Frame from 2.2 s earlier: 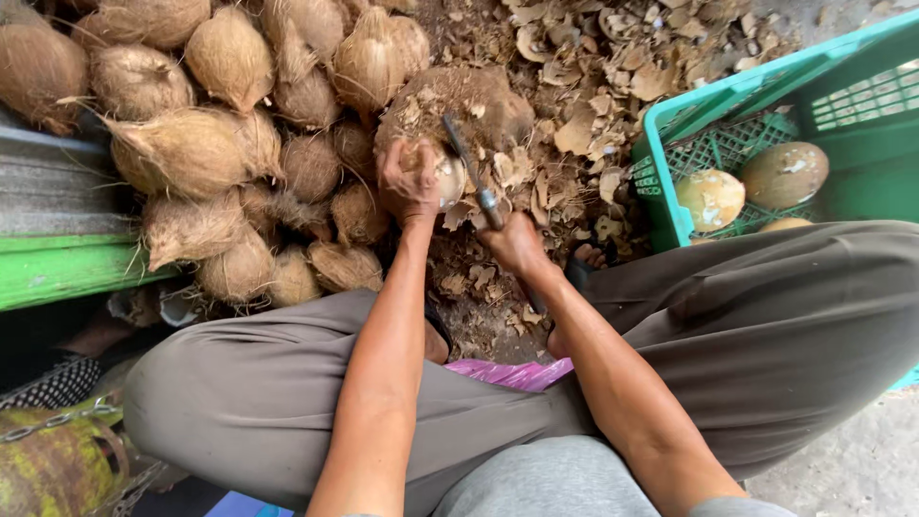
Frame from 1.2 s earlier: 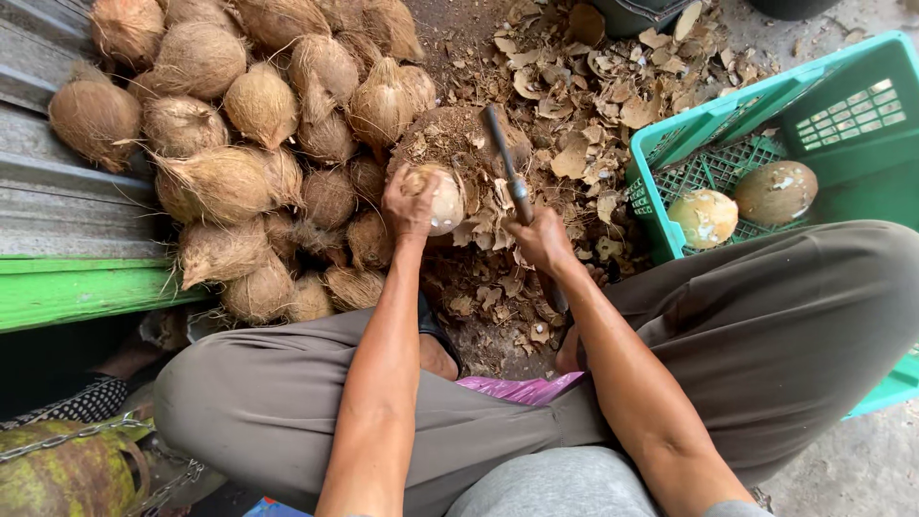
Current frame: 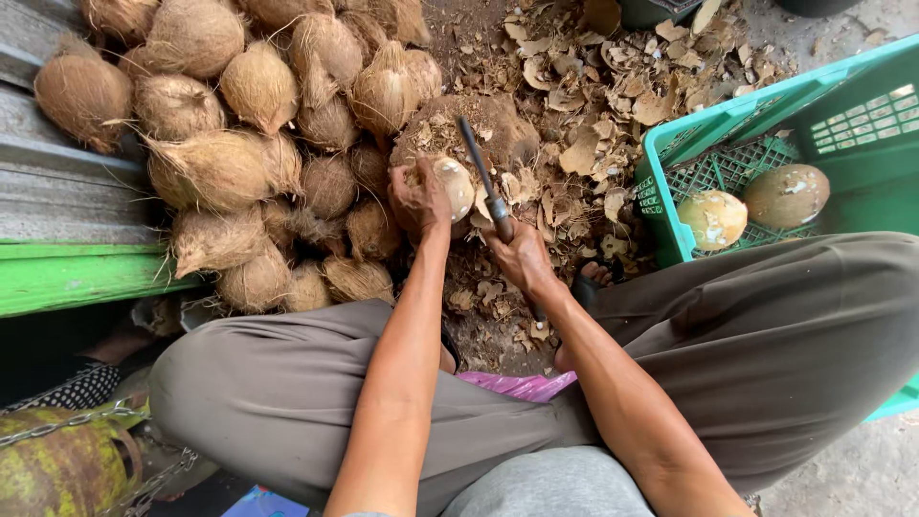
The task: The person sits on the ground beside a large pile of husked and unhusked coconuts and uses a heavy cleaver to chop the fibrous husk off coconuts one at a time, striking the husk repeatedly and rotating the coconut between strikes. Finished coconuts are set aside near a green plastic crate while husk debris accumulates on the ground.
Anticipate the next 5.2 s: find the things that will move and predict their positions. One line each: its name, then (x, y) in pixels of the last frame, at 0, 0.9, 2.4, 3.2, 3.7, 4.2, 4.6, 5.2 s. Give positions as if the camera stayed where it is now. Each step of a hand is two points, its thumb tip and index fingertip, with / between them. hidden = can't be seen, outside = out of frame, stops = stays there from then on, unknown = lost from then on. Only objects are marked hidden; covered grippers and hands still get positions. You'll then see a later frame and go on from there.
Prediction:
partly peeled pale coconut: (439, 190) (442, 190) (442, 192) (443, 193) (435, 191) (436, 187) (381, 175) (438, 193)
cleaver with wooden handle: (497, 207) (499, 209) (506, 194) (512, 189) (506, 216) (515, 186) (519, 205) (511, 206)
left hand: (418, 152)/(417, 169) (427, 148)/(424, 170) (429, 155)/(430, 175) (435, 155)/(433, 163) (423, 156)/(424, 164) (458, 169)/(404, 166) (385, 153)/(328, 165) (442, 157)/(411, 137)
right hand: (491, 235)/(503, 248) (500, 246)/(502, 248) (497, 225)/(506, 242) (493, 213)/(508, 234) (493, 248)/(508, 258) (500, 218)/(510, 230) (521, 230)/(526, 228) (499, 232)/(509, 233)

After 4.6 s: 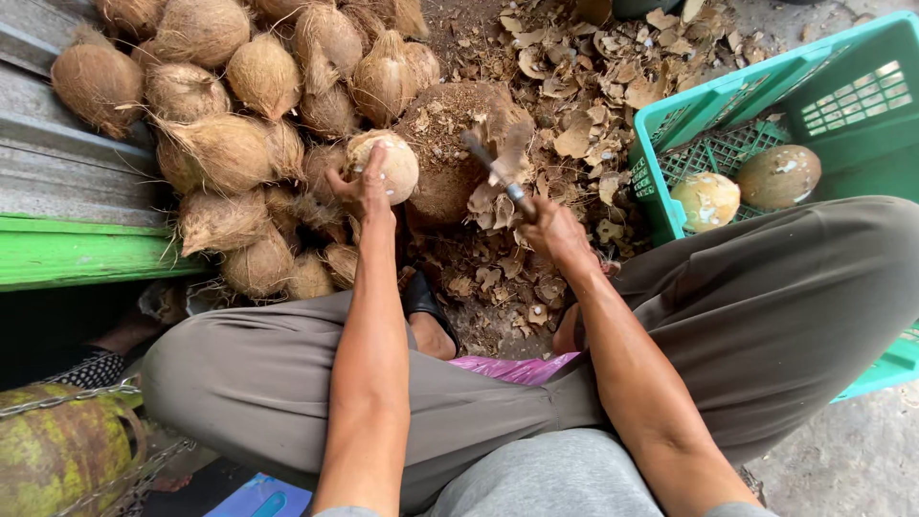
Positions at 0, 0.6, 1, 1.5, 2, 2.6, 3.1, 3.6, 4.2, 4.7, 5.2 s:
partly peeled pale coconut: (382, 167) (438, 183) (446, 176) (447, 181) (445, 179) (444, 179) (439, 186) stops
cleaver with wooden handle: (517, 194) (510, 195) (509, 177) (503, 194) (502, 185) (509, 178) (492, 199) (504, 186) (490, 203) (510, 180) (511, 169)
left hand: (385, 144)/(331, 158) (441, 147)/(412, 130) (430, 130)/(434, 140) (429, 140)/(437, 154) (429, 142)/(442, 156) (424, 144)/(435, 152) (418, 143)/(432, 165) (418, 148)/(432, 164) (418, 151)/(431, 164) (422, 152)/(430, 165) (421, 153)/(432, 173)
right hand: (520, 218)/(525, 217) (498, 221)/(508, 223) (503, 212)/(518, 217) (496, 221)/(506, 234) (485, 207)/(499, 223) (490, 197)/(505, 219) (485, 225)/(485, 214) (490, 208)/(503, 223) (491, 231)/(499, 243) (496, 204)/(510, 221) (489, 201)/(499, 222)

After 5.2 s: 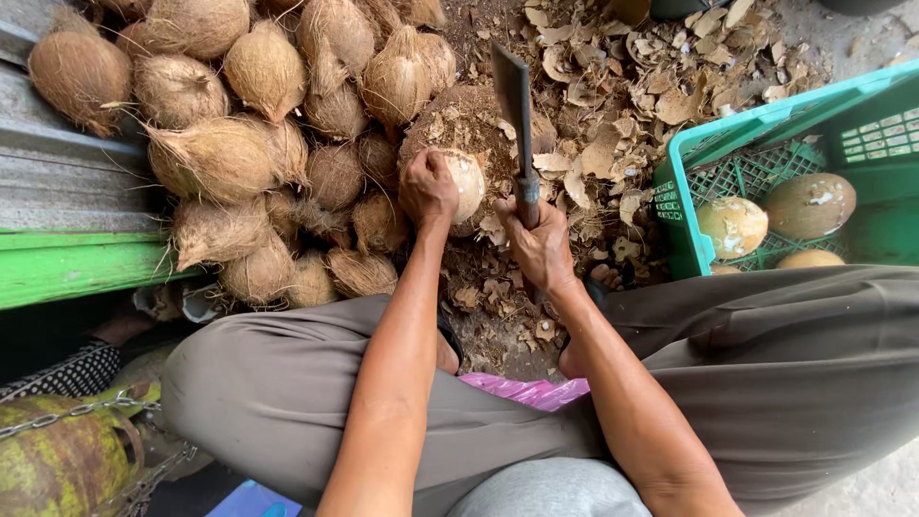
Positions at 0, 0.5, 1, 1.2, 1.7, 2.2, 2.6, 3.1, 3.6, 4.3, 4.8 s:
cleaver with wooden handle: (527, 178) (501, 208) (513, 201) (514, 206) (501, 210) (503, 212) (525, 189) (535, 181) (498, 212) (515, 212) (513, 215)
left hand: (430, 150)/(440, 170) (431, 151)/(440, 165) (422, 149)/(433, 166) (424, 146)/(437, 155) (426, 154)/(436, 156) (428, 152)/(437, 171) (429, 149)/(430, 165) (463, 162)/(434, 144) (432, 142)/(429, 156) (444, 152)/(435, 151) (440, 153)/(428, 149)
right hand: (502, 211)/(511, 233) (496, 237)/(502, 250) (495, 222)/(497, 237) (499, 229)/(509, 244) (492, 242)/(511, 253) (492, 239)/(499, 252) (500, 214)/(510, 238) (509, 202)/(528, 218) (496, 240)/(502, 249) (506, 243)/(520, 254) (505, 247)/(516, 257)

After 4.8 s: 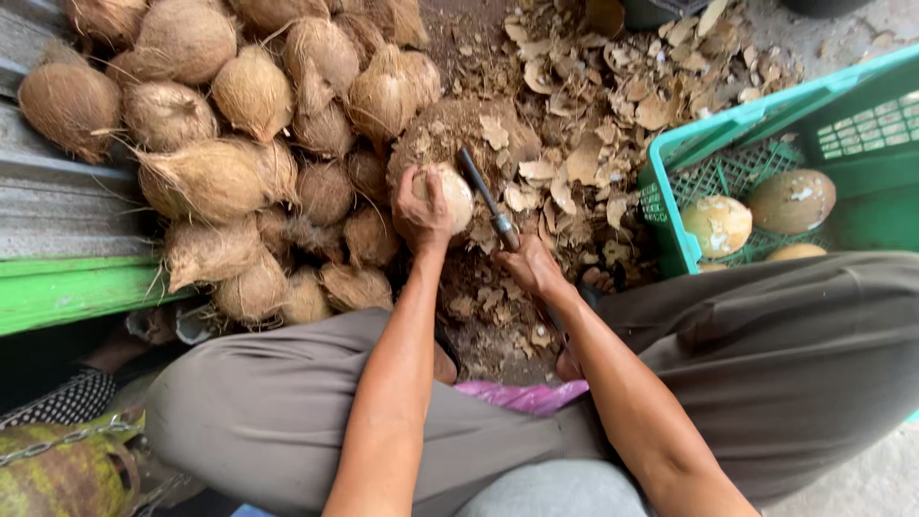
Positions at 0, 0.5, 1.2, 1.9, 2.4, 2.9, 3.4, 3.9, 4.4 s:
cleaver with wooden handle: (504, 224) (539, 190) (514, 198) (507, 206) (494, 204) (495, 213) (492, 219) (506, 219) (507, 210)
left hand: (428, 166)/(418, 163) (442, 182)/(416, 169) (427, 165)/(432, 176) (422, 160)/(430, 172) (419, 166)/(421, 178) (435, 157)/(419, 169) (418, 146)/(421, 176) (435, 147)/(425, 160) (429, 152)/(430, 163)
right hand: (497, 256)/(509, 265) (526, 218)/(527, 225) (493, 226)/(506, 246) (494, 228)/(507, 243) (480, 225)/(491, 246) (489, 240)/(504, 248) (490, 236)/(493, 255) (499, 244)/(512, 251) (487, 237)/(504, 249)

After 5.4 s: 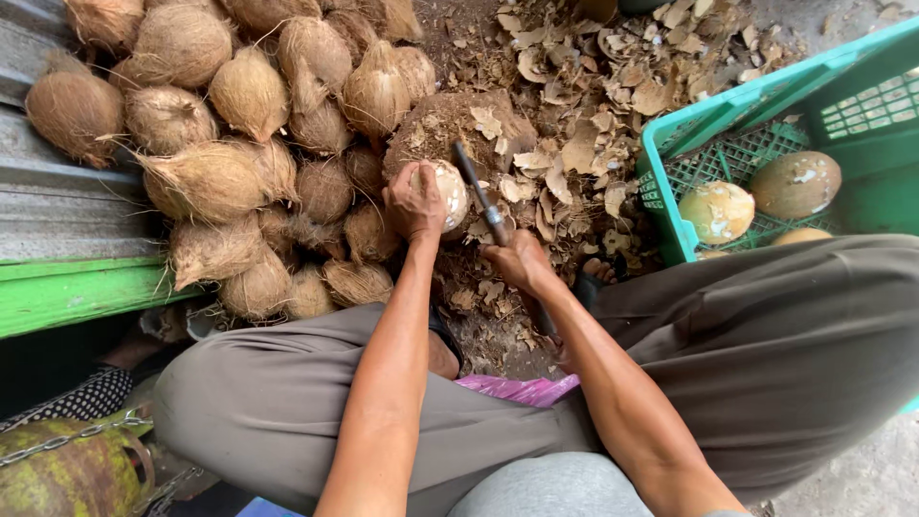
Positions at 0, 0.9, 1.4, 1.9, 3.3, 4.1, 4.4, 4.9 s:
cleaver with wooden handle: (494, 218) (492, 223) (492, 220) (491, 222) (491, 216) (501, 201) (513, 209) (512, 215)
right hand: (489, 248)/(497, 257) (483, 255)/(497, 264) (484, 242)/(488, 252) (480, 250)/(491, 261) (492, 241)/(499, 251) (495, 229)/(510, 244) (505, 232)/(516, 241) (514, 243)/(516, 251)

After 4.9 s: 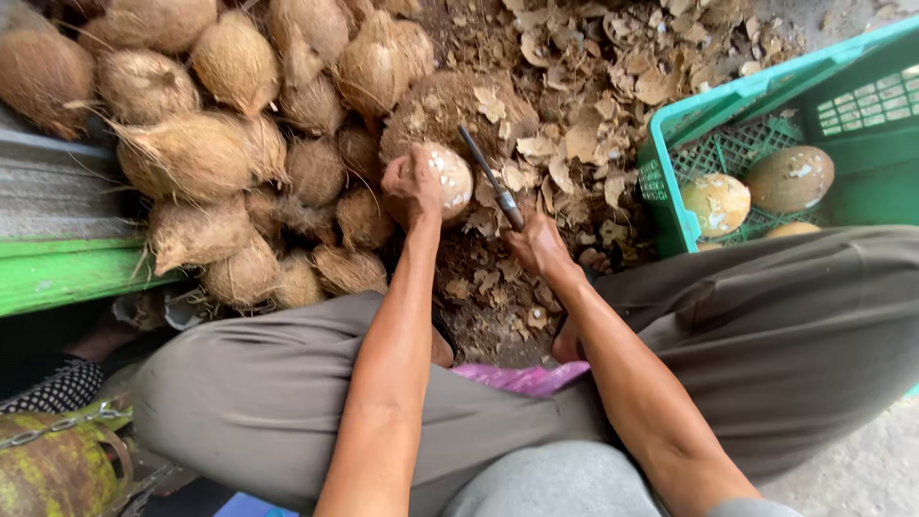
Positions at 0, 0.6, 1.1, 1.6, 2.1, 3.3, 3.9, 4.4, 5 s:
cleaver with wooden handle: (507, 203) (502, 203) (495, 202) (489, 198) (492, 191) (482, 199) (485, 205) (484, 211) (482, 217)
left hand: (413, 139)/(418, 161) (428, 128)/(425, 141) (416, 139)/(410, 146) (422, 143)/(409, 149) (414, 148)/(411, 151) (414, 148)/(410, 151) (414, 143)/(418, 159) (416, 150)/(418, 155) (412, 143)/(416, 152)
right hand: (508, 231)/(510, 240) (496, 227)/(511, 232) (482, 231)/(497, 241) (477, 222)/(489, 236) (481, 218)/(492, 232) (471, 222)/(481, 239) (478, 233)/(488, 241) (478, 233)/(487, 246) (468, 244)/(481, 247)

